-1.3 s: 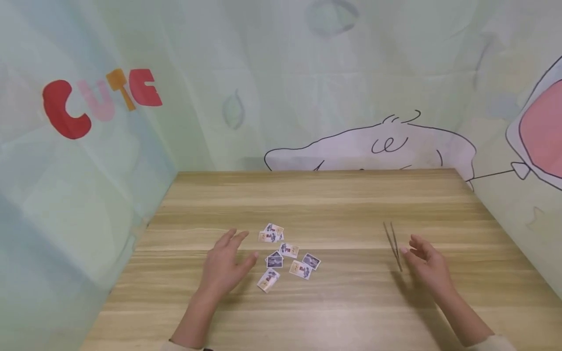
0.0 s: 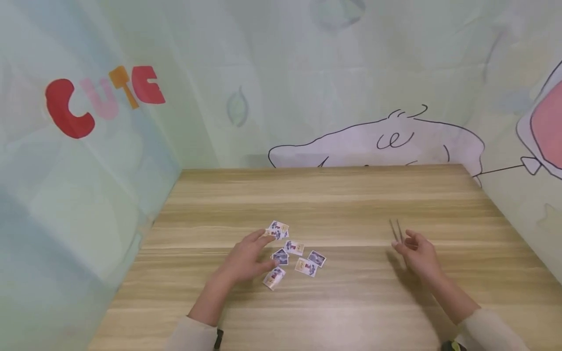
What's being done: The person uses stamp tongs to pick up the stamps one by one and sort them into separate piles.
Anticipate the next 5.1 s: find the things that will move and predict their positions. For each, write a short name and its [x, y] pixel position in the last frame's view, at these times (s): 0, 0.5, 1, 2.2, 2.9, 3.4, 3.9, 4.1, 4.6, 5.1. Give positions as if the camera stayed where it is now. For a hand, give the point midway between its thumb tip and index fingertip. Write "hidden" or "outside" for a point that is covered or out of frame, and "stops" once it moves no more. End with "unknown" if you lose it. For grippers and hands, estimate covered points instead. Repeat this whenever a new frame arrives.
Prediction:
metal stamp tongs: [400, 240] [400, 240] [400, 240] [398, 235] [398, 232] [396, 229] [390, 230] [388, 232] [375, 242] [364, 245]
left hand: [265, 247] [279, 262] [290, 275] [295, 286] stops
right hand: [388, 235] [387, 236] [386, 235] [387, 237] [390, 235] [390, 232] [385, 235] [382, 236] [370, 244] [360, 247]

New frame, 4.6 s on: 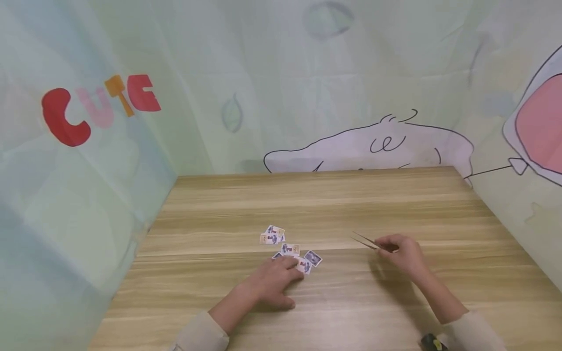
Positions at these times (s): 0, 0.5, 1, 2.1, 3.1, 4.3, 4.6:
metal stamp tongs: [370, 244] [359, 247] [350, 251] [330, 273] [329, 271] [339, 255] [342, 247]
cream and blue stamp: [302, 265] [302, 265] [301, 265] [303, 265] [306, 264] [317, 246] [320, 237]
left hand: [289, 286] [288, 287] [288, 287] [287, 284] [290, 283] [291, 275] [295, 278]
right hand: [365, 246] [355, 249] [345, 252] [326, 273] [324, 272] [334, 256] [336, 248]

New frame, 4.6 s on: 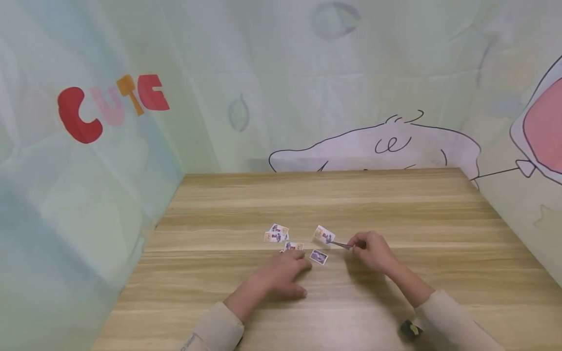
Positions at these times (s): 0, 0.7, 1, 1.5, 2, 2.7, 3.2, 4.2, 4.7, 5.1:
metal stamp tongs: [345, 247] [341, 231] [337, 228] [326, 219] [322, 214] [320, 212] [325, 215] [335, 241] [345, 252] [345, 259]
cream and blue stamp: [324, 236] [321, 221] [318, 218] [308, 210] [304, 206] stops
right hand: [340, 248] [334, 233] [330, 228] [319, 219] [314, 216] [312, 214] [319, 216] [331, 243] [341, 254] [343, 259]

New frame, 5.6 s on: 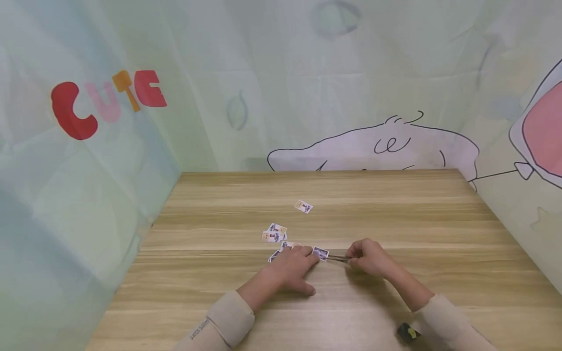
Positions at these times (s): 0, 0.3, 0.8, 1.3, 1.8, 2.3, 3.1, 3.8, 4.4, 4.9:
metal stamp tongs: [341, 258] [341, 258] [341, 258] [349, 258] [360, 255] [370, 247] [385, 234] [393, 225] [388, 218] [389, 217]
dark purple stamp: [321, 253] [321, 254] [321, 252] [329, 251] [340, 247] [351, 236] [367, 222] [377, 213] [375, 206] [375, 206]
left hand: [306, 273] [306, 273] [306, 273] [300, 269] [285, 269] [280, 265] stops
right hand: [337, 259] [337, 258] [337, 258] [345, 259] [355, 256] [366, 250] [380, 237] [388, 227] [384, 220] [384, 219]

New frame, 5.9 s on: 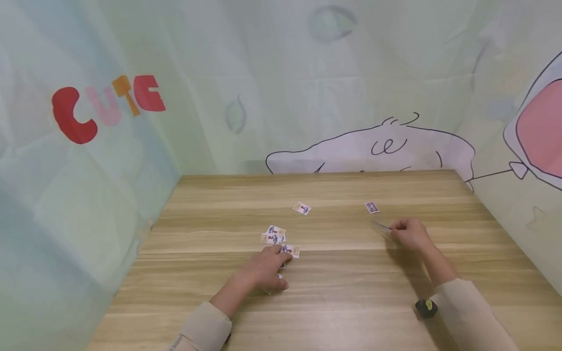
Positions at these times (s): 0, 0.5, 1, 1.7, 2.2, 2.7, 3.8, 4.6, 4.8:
metal stamp tongs: [385, 226] [377, 230] [365, 234] [349, 240] [339, 245] [330, 251] [313, 254] stops
right hand: [380, 232] [372, 234] [361, 237] [345, 244] [336, 247] [326, 252] [308, 254] stops

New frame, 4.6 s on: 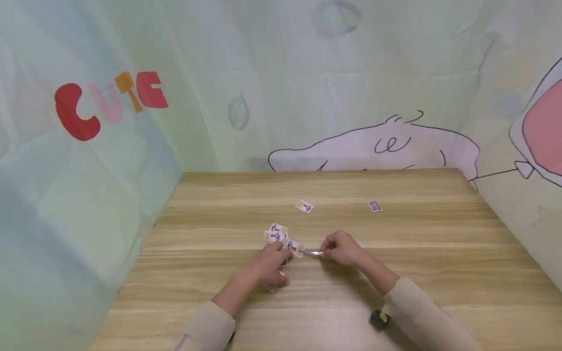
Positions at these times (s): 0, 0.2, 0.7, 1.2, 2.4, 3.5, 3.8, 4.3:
metal stamp tongs: [316, 253] [318, 253] [326, 251] [331, 243] [333, 227] [328, 213] [330, 213] [337, 215]
cream and blue stamp: [295, 249] [297, 249] [305, 245] [313, 236] [314, 219] [313, 209] stops
left hand: [281, 266] [280, 265] [268, 264] [267, 273] [278, 271] stops
right hand: [312, 252] [313, 253] [322, 252] [329, 245] [330, 228] [325, 217] [326, 217] [335, 220]

